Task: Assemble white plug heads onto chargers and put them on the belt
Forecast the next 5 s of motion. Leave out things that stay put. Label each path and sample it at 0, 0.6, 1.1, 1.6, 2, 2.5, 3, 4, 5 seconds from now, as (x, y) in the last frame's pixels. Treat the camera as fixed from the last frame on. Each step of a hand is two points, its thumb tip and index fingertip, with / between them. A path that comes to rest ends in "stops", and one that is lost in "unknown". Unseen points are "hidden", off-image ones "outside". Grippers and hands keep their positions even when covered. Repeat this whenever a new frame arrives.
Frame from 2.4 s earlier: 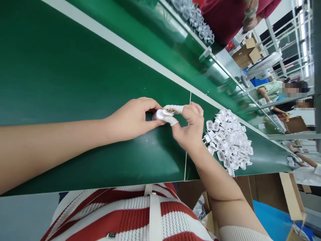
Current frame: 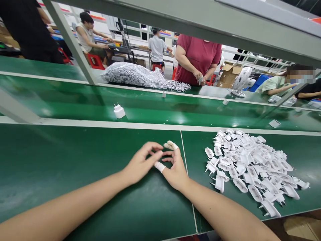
left hand: (159, 148)/(160, 146) (166, 181)/(169, 175) (162, 186)/(170, 169) (159, 180)/(168, 167) (164, 173)/(167, 169) (162, 178)/(170, 172) (164, 178)/(164, 173) (163, 169)/(167, 160) unknown
right hand: (155, 164)/(167, 143) (149, 172)/(168, 142) (155, 160)/(165, 141) (154, 159)/(159, 147) (160, 164)/(160, 153) (154, 167)/(153, 159) (155, 170)/(152, 159) (208, 183)/(218, 166) (197, 150)/(195, 143)

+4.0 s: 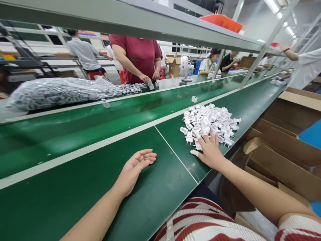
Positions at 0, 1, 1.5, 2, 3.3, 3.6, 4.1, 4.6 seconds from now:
white charger body: (194, 99) (194, 99) (194, 99) (194, 99) (194, 99) (194, 99) (156, 126) (156, 157)
white two-pin plug head: hidden (179, 129) (180, 128) (178, 129) (165, 144) (164, 147) (168, 138) (159, 142)
right hand: (191, 149)/(192, 134) (173, 130)/(170, 126) (175, 131)/(177, 123) (181, 131)/(172, 126) (170, 151)/(162, 148) (170, 154)/(162, 153) (165, 139)/(162, 133) (157, 144)/(157, 137)

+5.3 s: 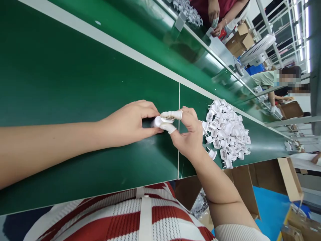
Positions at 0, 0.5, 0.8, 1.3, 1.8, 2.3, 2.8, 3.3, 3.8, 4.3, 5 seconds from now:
white charger body: (157, 123) (161, 121) (165, 125) (166, 131) (163, 132) (166, 122) (161, 124) (167, 126) (169, 140) (169, 127) (167, 124)
white two-pin plug head: (165, 120) (167, 116) (167, 108) (168, 112) (166, 113) (169, 102) (167, 107) (173, 107) (174, 120) (175, 109) (172, 106)
left hand: (165, 128)/(163, 125) (167, 128)/(163, 123) (173, 126)/(166, 130) (169, 112)/(182, 125) (161, 114)/(180, 140) (165, 98)/(189, 125) (175, 124)/(164, 110) (164, 136)/(177, 115) (166, 152)/(185, 132) (169, 124)/(162, 105) (171, 120)/(168, 115)
right hand: (162, 121)/(161, 116) (159, 125)/(173, 98) (158, 144)/(174, 104) (157, 145)/(169, 118) (154, 147)/(168, 118) (159, 138)/(175, 107) (160, 132)/(174, 110) (170, 138)/(186, 113) (175, 144)/(189, 127) (170, 136)/(185, 115) (164, 138)/(185, 112)

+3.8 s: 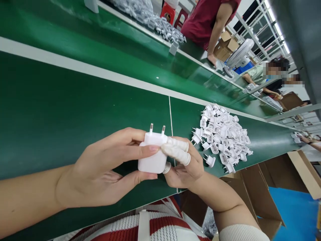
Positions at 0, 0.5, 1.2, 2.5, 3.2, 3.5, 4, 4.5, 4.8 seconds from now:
white charger body: (152, 158) (155, 145) (154, 141) (149, 152) (148, 156) (147, 158) (151, 159) (150, 155) (149, 153)
white two-pin plug head: (156, 139) (158, 127) (156, 124) (147, 134) (145, 136) (144, 139) (148, 138) (150, 136) (148, 134)
left hand: (154, 169)/(164, 150) (153, 142)/(146, 125) (154, 138)/(155, 131) (154, 136)/(153, 137) (154, 141)/(148, 142) (152, 144)/(148, 143) (158, 143)/(160, 142) (164, 146)/(160, 148) (158, 138)/(163, 144)
right hand: (162, 160)/(164, 146) (158, 152)/(166, 132) (152, 156)/(168, 128) (153, 160)/(158, 137) (154, 162)/(153, 140) (155, 161)/(152, 142) (157, 162)/(158, 144) (158, 158)/(158, 143) (154, 159)/(157, 139)

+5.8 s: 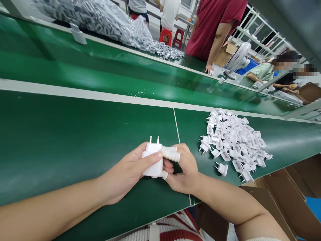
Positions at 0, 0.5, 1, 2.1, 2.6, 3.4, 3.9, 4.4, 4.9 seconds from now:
white charger body: (153, 164) (153, 162) (152, 164) (151, 158) (154, 157) (156, 159) (155, 162) (155, 164) (155, 165)
white two-pin plug head: (154, 147) (161, 153) (160, 154) (154, 144) (153, 143) (155, 144) (154, 146) (153, 149) (153, 149)
left hand: (166, 151)/(163, 153) (168, 166)/(158, 157) (165, 168)/(159, 147) (155, 144)/(160, 138) (152, 143)/(163, 139) (157, 145)/(168, 141) (157, 150)/(167, 143) (158, 151)/(164, 146) (158, 152)/(163, 149)
right hand: (161, 167)/(160, 155) (162, 157)/(159, 144) (155, 160)/(158, 154) (160, 161)/(167, 132) (153, 166)/(156, 144) (151, 179)/(165, 145) (150, 179)/(162, 150) (150, 181)/(160, 151) (153, 177)/(159, 152)

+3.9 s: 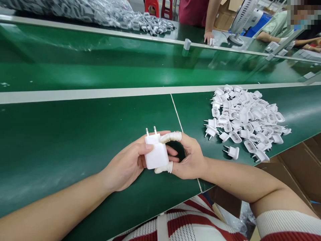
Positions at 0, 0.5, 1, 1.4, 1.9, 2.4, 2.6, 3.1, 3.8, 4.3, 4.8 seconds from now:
white charger body: (156, 156) (157, 159) (157, 159) (157, 160) (156, 161) (155, 158) (155, 159) (155, 158) (157, 159) (157, 158) (160, 140)
white two-pin plug head: (152, 139) (152, 142) (152, 143) (152, 143) (153, 143) (151, 142) (151, 142) (151, 142) (152, 142) (153, 140) (158, 127)
left hand: (157, 143)/(169, 133) (158, 144)/(166, 137) (158, 145)/(164, 140) (159, 147)/(165, 142) (152, 134)/(166, 140) (147, 134)/(166, 139) (148, 135)/(167, 138) (148, 137)/(165, 137) (149, 135)/(166, 137) (149, 135)/(165, 137) (157, 142)/(151, 115)
right hand: (153, 174)/(161, 143) (153, 177)/(159, 144) (155, 174)/(159, 146) (155, 170)/(159, 146) (154, 177)/(161, 145) (157, 168)/(161, 146) (158, 166)/(161, 147) (158, 165)/(161, 147) (154, 178)/(161, 143) (157, 180)/(164, 142) (163, 147)/(165, 132)

